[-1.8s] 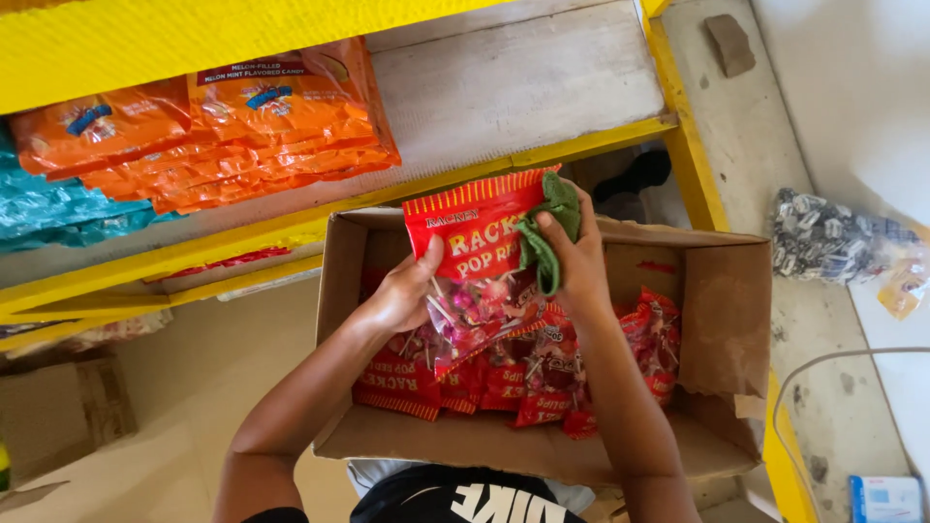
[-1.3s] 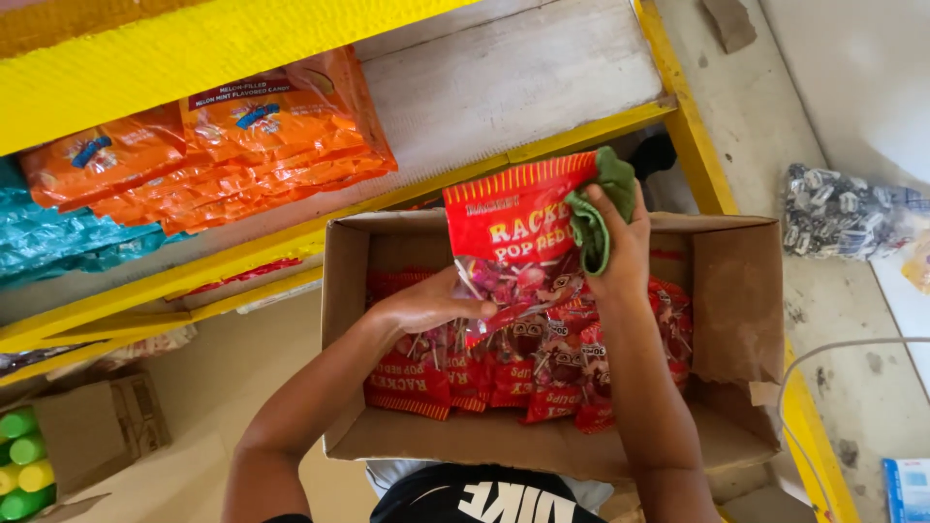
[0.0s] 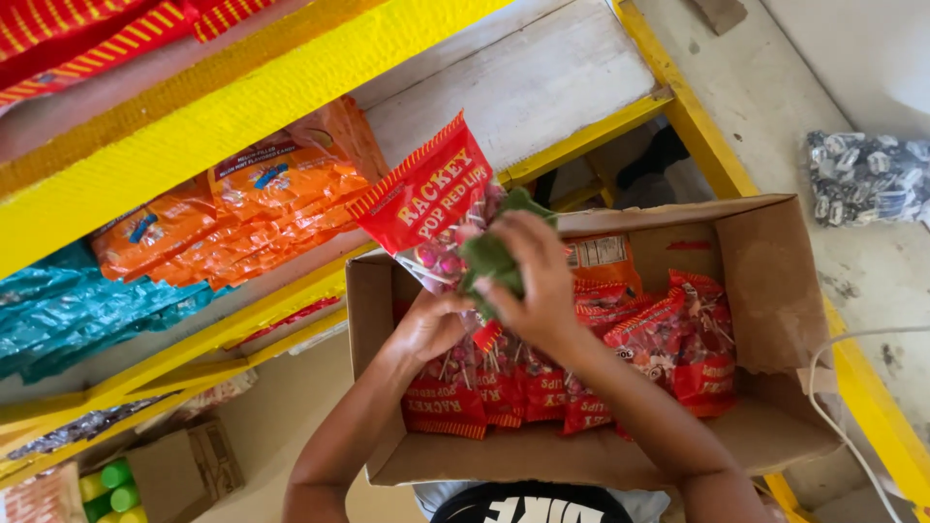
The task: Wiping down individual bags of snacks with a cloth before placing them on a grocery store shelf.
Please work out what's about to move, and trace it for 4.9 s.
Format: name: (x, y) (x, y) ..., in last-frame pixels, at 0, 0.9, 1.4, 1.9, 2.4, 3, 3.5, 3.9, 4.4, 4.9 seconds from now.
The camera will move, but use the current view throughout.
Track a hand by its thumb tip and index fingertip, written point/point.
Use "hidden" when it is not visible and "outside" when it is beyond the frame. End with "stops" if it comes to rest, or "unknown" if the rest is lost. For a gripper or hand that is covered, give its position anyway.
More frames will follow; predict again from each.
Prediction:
red lollipop bag: (443, 225) (481, 232) (458, 220) (434, 233) (453, 233) (443, 226) (444, 239) (467, 239) (469, 239) (466, 231)
green cloth: (501, 250) (487, 263) (489, 262) (517, 248) (480, 262) (457, 292) (544, 240) (560, 235) (571, 242) (504, 275)
left hand: (475, 298)/(481, 255) (471, 329)/(497, 306) (429, 256)/(484, 241) (391, 252)/(456, 240) (415, 272)/(466, 271) (403, 270)/(438, 259) (400, 261)/(455, 241) (470, 281)/(473, 257) (467, 269)/(473, 253) (458, 270)/(469, 264)
right hand: (476, 266)/(492, 218) (469, 284)/(473, 240) (461, 291)/(467, 249) (501, 256)/(511, 211) (463, 289)/(463, 243) (444, 328)/(435, 279) (524, 238)/(532, 193) (530, 240)/(556, 193) (548, 243)/(580, 205) (493, 304)/(499, 271)

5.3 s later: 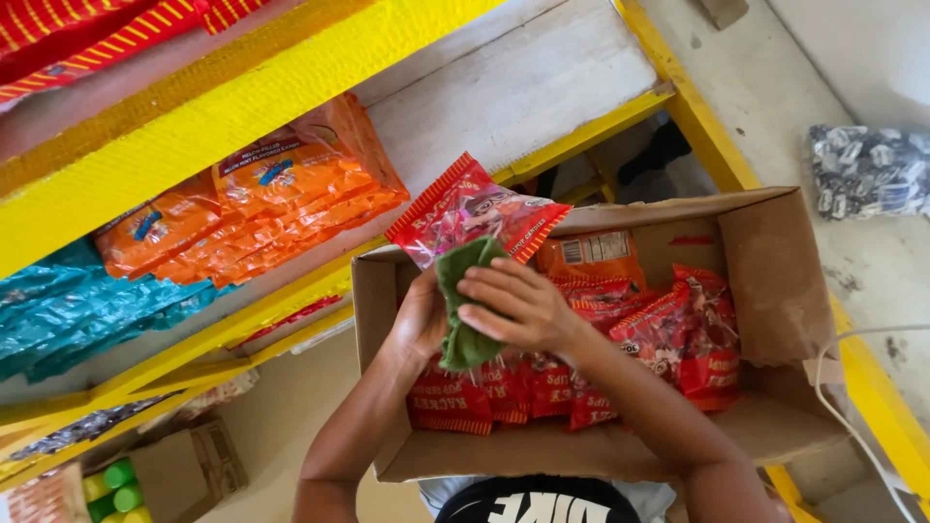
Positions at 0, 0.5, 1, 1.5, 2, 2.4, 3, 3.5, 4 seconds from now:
red lollipop bag: (474, 225) (474, 244) (522, 282) (486, 327) (479, 322) (502, 321) (504, 320) (527, 268) (489, 343)
green cloth: (469, 298) (522, 271) (612, 302) (528, 314) (509, 316) (546, 295) (551, 291) (574, 283) (512, 331)
left hand: (447, 262)/(465, 264) (449, 246)/(487, 245) (478, 328)/(494, 327) (488, 316)/(491, 304) (487, 308)/(493, 306) (488, 303)/(501, 294) (487, 307)/(497, 296) (498, 326)/(509, 304) (510, 354)/(522, 287)
right hand: (468, 330)/(460, 309) (507, 290)/(510, 266) (593, 286)/(604, 264) (532, 326)/(515, 279) (515, 319)/(488, 273) (551, 315)/(521, 252) (558, 307)/(525, 250) (566, 280)/(558, 247) (526, 322)/(494, 307)

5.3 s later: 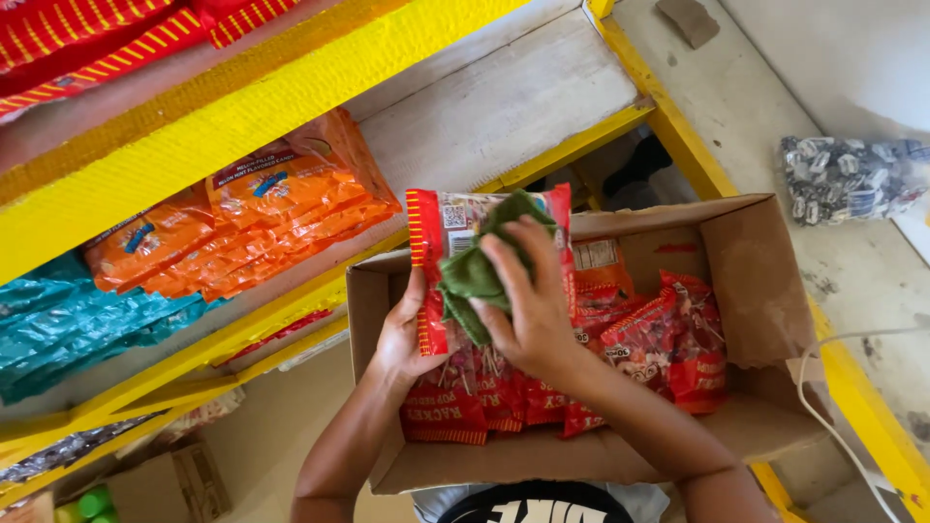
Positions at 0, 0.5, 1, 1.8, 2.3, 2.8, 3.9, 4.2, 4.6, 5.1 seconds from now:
red lollipop bag: (465, 247) (437, 240) (500, 250) (507, 283) (507, 321) (503, 309) (471, 263) (458, 255) (446, 250) (455, 243)
green cloth: (487, 266) (488, 259) (467, 293) (524, 257) (530, 259) (538, 259) (558, 222) (486, 278) (488, 274) (464, 295)
left hand: (410, 267)/(463, 267) (372, 262)/(421, 247) (428, 280)/(488, 272) (503, 328)/(505, 282) (487, 313)/(507, 260) (490, 323)/(484, 249) (453, 299)/(481, 275) (429, 268)/(466, 262) (405, 258)/(453, 250) (409, 263)/(459, 257)
right hand: (470, 296)/(482, 236) (476, 282)/(475, 235) (443, 324)/(444, 271) (516, 262)/(538, 221) (513, 266)/(537, 203) (511, 274)/(519, 217) (550, 224)/(554, 179) (478, 295)/(467, 256) (489, 293)/(472, 262) (454, 325)/(445, 284)

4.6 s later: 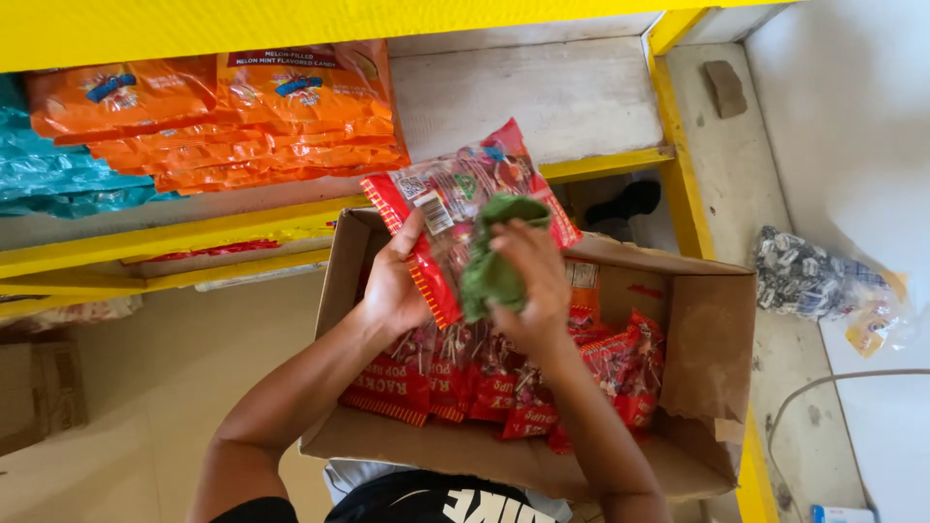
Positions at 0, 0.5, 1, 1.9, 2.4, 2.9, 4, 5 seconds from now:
red lollipop bag: (465, 218) (477, 214) (482, 231) (520, 272) (531, 261) (505, 290) (545, 279) (518, 257)
green cloth: (498, 256) (476, 268) (551, 245) (618, 237) (629, 236) (538, 270) (679, 238) (567, 275)
left hand: (422, 210)/(470, 220) (425, 216)/(474, 229) (455, 252)/(495, 258) (473, 319)/(516, 295) (480, 252)/(511, 237) (482, 277)/(499, 285) (483, 252)/(527, 262) (495, 272)/(510, 234)
right hand: (489, 275)/(491, 239) (456, 295)/(462, 251) (541, 244)/(565, 206) (605, 223)/(606, 223) (617, 219)/(638, 202) (508, 263)/(537, 230) (699, 217)/(678, 198) (548, 273)/(568, 231)

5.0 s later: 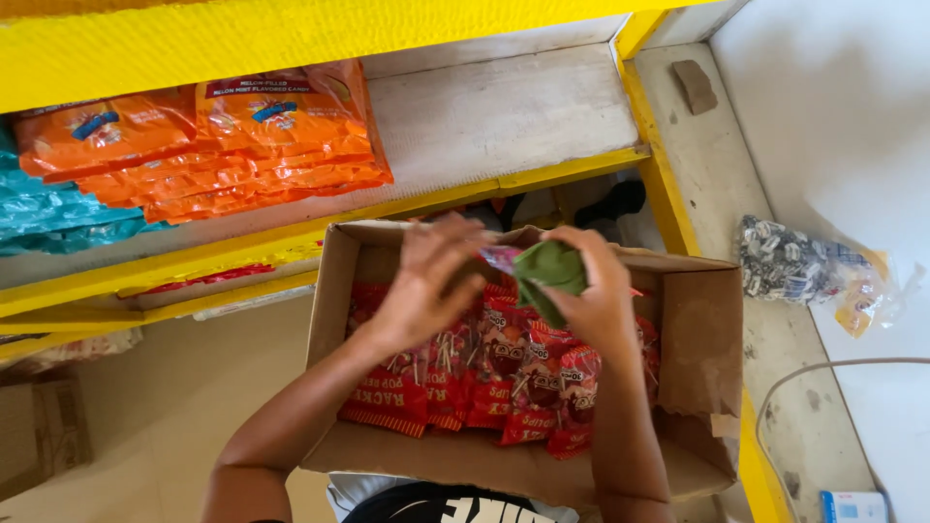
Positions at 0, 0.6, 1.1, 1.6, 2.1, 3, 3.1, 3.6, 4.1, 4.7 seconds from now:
red lollipop bag: (501, 261) (485, 287) (490, 288) (486, 285) (479, 287) (494, 275) (497, 274) (517, 283) (518, 308) (500, 275)
green cloth: (549, 276) (520, 289) (543, 275) (515, 288) (509, 295) (562, 283) (567, 281) (614, 280) (606, 296) (627, 255)
left hand: (480, 278)/(492, 240) (487, 289)/(475, 285) (483, 283)/(483, 281) (477, 274)/(483, 274) (480, 279)/(485, 278) (467, 262)/(472, 255) (468, 260)/(472, 254) (475, 286)/(482, 271) (509, 341)/(540, 280) (454, 243)/(499, 249)
right hand: (532, 275)/(547, 234) (507, 296)/(507, 244) (531, 291)/(540, 233) (507, 297)/(498, 250) (492, 301)/(490, 257) (551, 288)/(546, 249) (556, 287)/(551, 248) (592, 276)/(611, 250) (585, 287)/(601, 267) (621, 236)/(662, 225)

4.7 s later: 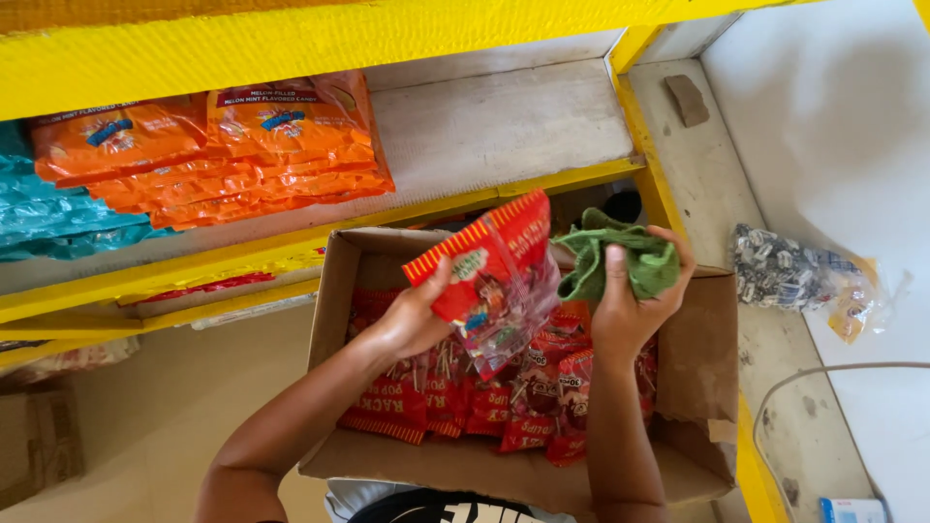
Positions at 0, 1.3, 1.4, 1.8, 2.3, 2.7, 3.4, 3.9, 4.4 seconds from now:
red lollipop bag: (494, 283) (471, 271) (481, 278) (482, 236) (454, 236) (468, 238) (507, 301) (467, 284) (465, 271)
green cloth: (616, 261) (503, 257) (524, 252) (460, 286) (517, 254) (561, 250) (599, 248) (527, 248) (528, 237)
left hand: (449, 253)/(492, 257) (447, 251)/(499, 256) (445, 258)/(503, 249) (421, 244)/(471, 261) (377, 226)/(433, 220) (363, 231)/(457, 232) (458, 293)/(482, 301) (423, 247)/(461, 260) (420, 238)/(462, 252)
right hand: (610, 244)/(649, 232) (494, 259)/(510, 213) (518, 244)/(541, 208) (437, 323)/(446, 281) (522, 252)/(536, 217) (556, 227)/(569, 212) (586, 233)/(617, 207) (508, 264)/(531, 229) (514, 255)/(528, 218)

